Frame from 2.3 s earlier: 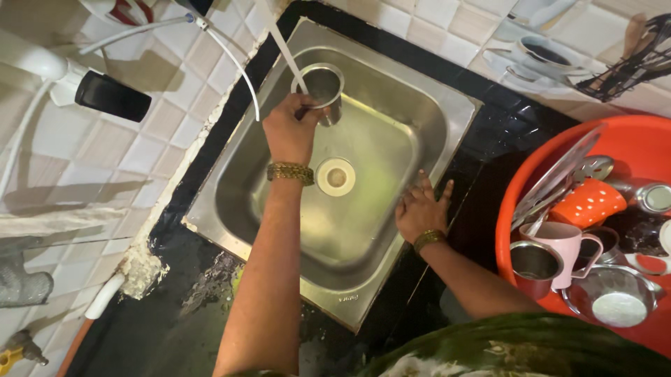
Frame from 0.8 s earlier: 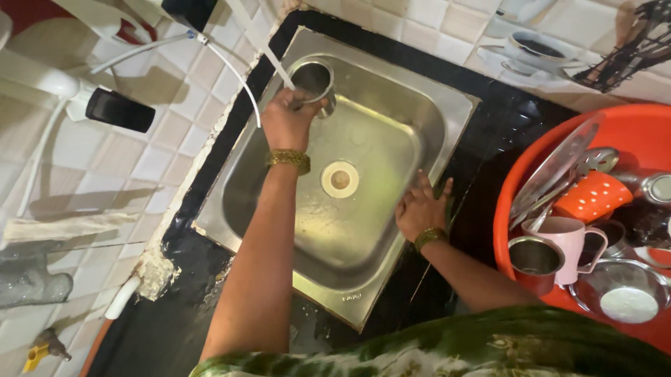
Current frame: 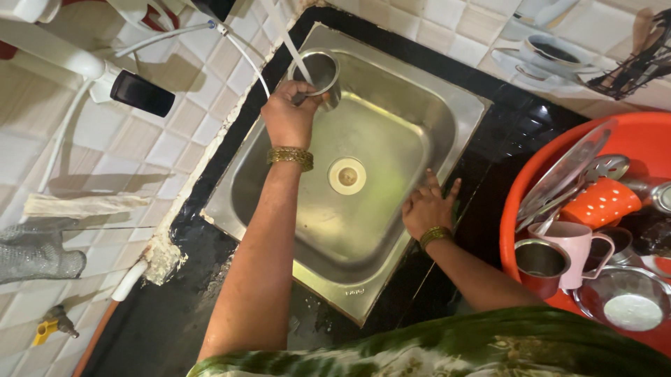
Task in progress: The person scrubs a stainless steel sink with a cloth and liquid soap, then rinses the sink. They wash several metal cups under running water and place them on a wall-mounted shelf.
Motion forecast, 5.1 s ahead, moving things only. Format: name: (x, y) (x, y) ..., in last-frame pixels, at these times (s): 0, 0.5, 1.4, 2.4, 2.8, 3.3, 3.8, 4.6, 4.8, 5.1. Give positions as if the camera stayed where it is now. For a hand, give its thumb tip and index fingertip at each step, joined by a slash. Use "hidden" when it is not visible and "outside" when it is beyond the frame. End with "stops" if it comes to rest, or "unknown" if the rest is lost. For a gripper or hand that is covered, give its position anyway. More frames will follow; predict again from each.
steel tumbler: (318, 78) (316, 77) (313, 74) (204, 291) (216, 314) (227, 274) (254, 281) (318, 248) (343, 182) (336, 94)
left hand: (324, 94)/(313, 91) (323, 94)/(312, 88) (318, 93)/(310, 86) (208, 311)/(195, 304) (224, 329)/(207, 322) (231, 297)/(219, 285) (282, 303)/(286, 290) (320, 266)/(287, 229) (343, 264)/(297, 226) (334, 267)/(276, 236)
right hand: (411, 199)/(415, 200) (411, 198)/(416, 198) (411, 197)/(416, 195) (287, 361)/(259, 349) (229, 300)/(210, 273) (243, 271)/(232, 231) (280, 327)/(279, 304) (315, 281)/(317, 221) (336, 207)/(346, 170) (319, 118)/(327, 93)

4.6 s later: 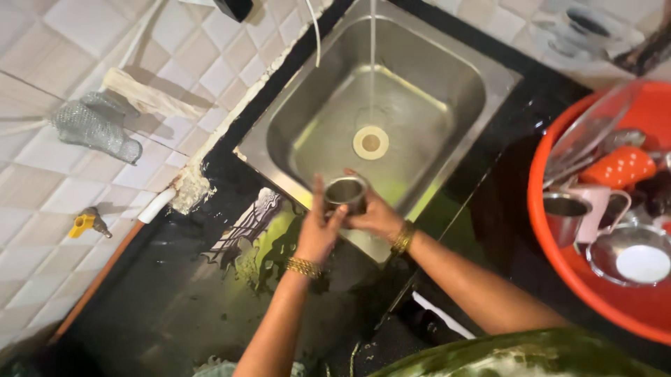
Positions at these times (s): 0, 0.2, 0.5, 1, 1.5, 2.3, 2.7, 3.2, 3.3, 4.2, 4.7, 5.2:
steel tumbler: (345, 196) (373, 139) (379, 49) (373, 40) (375, 44) (370, 44) (366, 46) (347, 96) (340, 158) (371, 32) (306, 87) (297, 90)
left hand: (347, 210)/(315, 177) (363, 220)/(324, 178) (351, 227)/(297, 192) (350, 228)/(297, 194) (354, 226)/(297, 192) (360, 223)/(301, 188) (358, 223)/(300, 187) (360, 219)/(302, 184) (358, 217)/(306, 184) (338, 209)/(315, 185) (277, 161)/(251, 142) (298, 104)/(297, 84)
right hand: (340, 225)/(345, 172) (364, 161)/(377, 130) (361, 72)/(371, 49) (357, 64)/(370, 35) (363, 68)/(376, 41) (362, 67)/(366, 46) (352, 70)/(367, 41) (359, 122)/(349, 96) (353, 156)/(334, 146) (363, 61)/(375, 29) (313, 111)/(315, 83) (316, 114)/(313, 90)

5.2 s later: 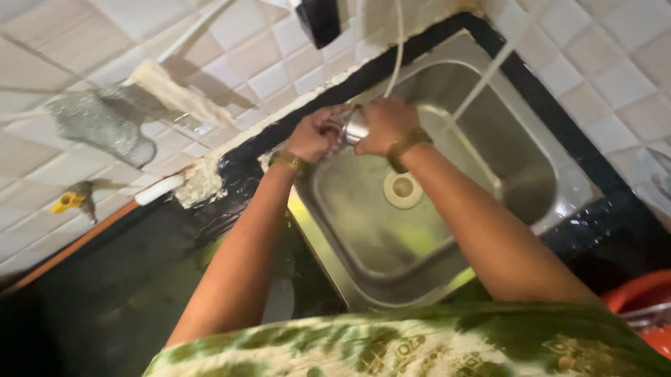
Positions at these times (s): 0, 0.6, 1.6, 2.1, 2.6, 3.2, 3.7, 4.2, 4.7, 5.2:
steel tumbler: (351, 125) (369, 163) (261, 211) stops
cream sink drain strainer: (403, 188) (403, 188) (398, 197) (394, 225) (369, 350) outside outside outside (434, 260) (402, 181)
left hand: (346, 136)/(353, 112) (345, 155)/(355, 159) (277, 245)/(253, 224) (303, 299)/(302, 280) (356, 290)/(386, 286) (439, 348)/(475, 338) (384, 354)/(416, 332) (359, 321)/(377, 290) (301, 294)/(317, 269) (293, 270)/(308, 255)
right hand: (360, 149)/(367, 122) (442, 91)/(431, 94) (407, 199)/(418, 188) (405, 220)/(406, 220) (396, 337)/(395, 324) outside outside outside (460, 250)/(465, 238) (417, 186)/(422, 179)

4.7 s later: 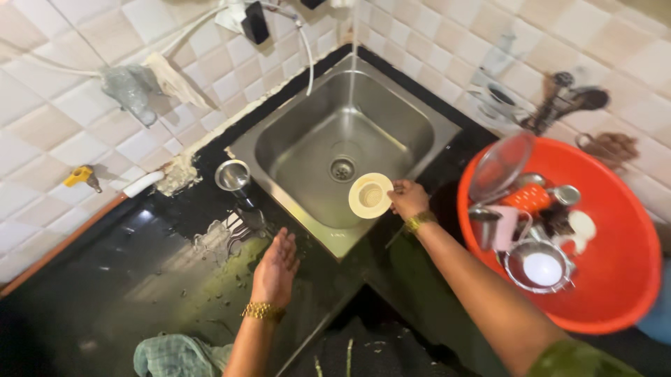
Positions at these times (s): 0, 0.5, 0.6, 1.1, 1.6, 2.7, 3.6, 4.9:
steel tumbler: (234, 177) (234, 177) (234, 177) (234, 177) (234, 177) (264, 156) (211, 281) (286, 264)
cream sink drain strainer: (370, 196) (340, 168) (339, 169) (339, 169) (339, 169) (339, 169) (339, 169) hidden
left hand: (275, 241)/(285, 230) (266, 238)/(276, 232) (274, 230)/(286, 226) (322, 111)/(332, 113) (357, 97)/(361, 97) (253, 176)/(261, 172) (209, 304)/(219, 303) (279, 311)/(234, 294)
right hand: (388, 190)/(390, 184) (353, 172)/(356, 168) (358, 174)/(362, 170) (341, 69)/(336, 77) (314, 30)/(316, 19) (277, 283)/(258, 279) (193, 271)/(175, 253) (296, 265)/(268, 227)

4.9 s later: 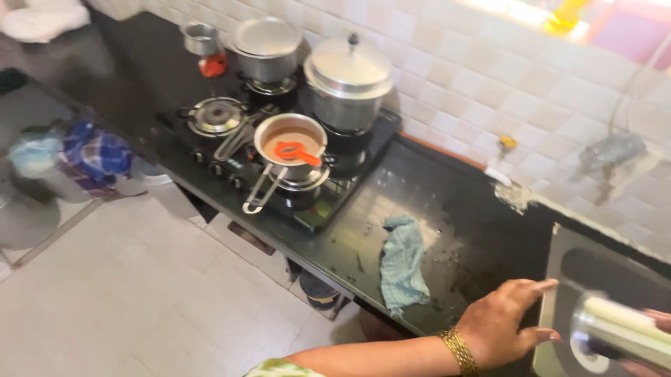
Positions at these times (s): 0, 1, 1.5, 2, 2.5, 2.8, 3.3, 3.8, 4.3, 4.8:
steel tumbler: (621, 335) hidden hidden outside outside outside hidden hidden hidden hidden

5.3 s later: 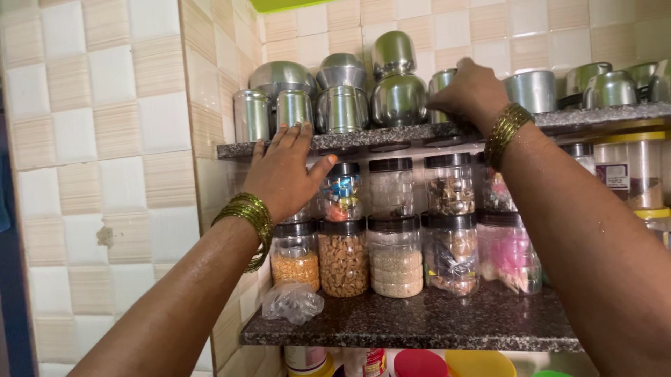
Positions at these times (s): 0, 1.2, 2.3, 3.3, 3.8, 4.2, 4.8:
left hand: (331, 157)/(306, 124) outside unknown
right hand: (418, 104)/(460, 78) (246, 342)/(238, 328) unknown

